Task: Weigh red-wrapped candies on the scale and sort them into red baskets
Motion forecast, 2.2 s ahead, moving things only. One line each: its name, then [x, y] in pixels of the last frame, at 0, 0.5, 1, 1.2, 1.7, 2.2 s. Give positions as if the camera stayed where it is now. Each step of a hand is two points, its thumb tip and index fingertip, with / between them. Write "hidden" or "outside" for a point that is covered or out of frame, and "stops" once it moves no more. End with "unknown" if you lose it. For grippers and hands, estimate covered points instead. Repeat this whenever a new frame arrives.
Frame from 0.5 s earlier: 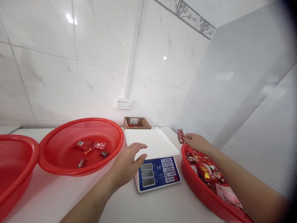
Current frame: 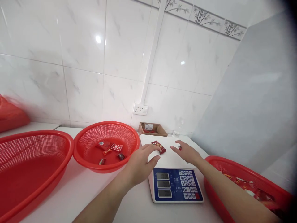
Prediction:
red and white candy packet: [180, 147] [163, 152] [172, 155] stops
left hand: [158, 156]/[162, 150] [159, 156]/[163, 150] [162, 160]/[166, 155] [162, 160]/[165, 156] [163, 162]/[166, 157] [161, 160]/[165, 155]
right hand: [172, 145]/[176, 142] [157, 154]/[158, 147] [221, 178]/[213, 172] [241, 208]/[226, 189] [229, 192]/[226, 184] [214, 155]/[212, 153]

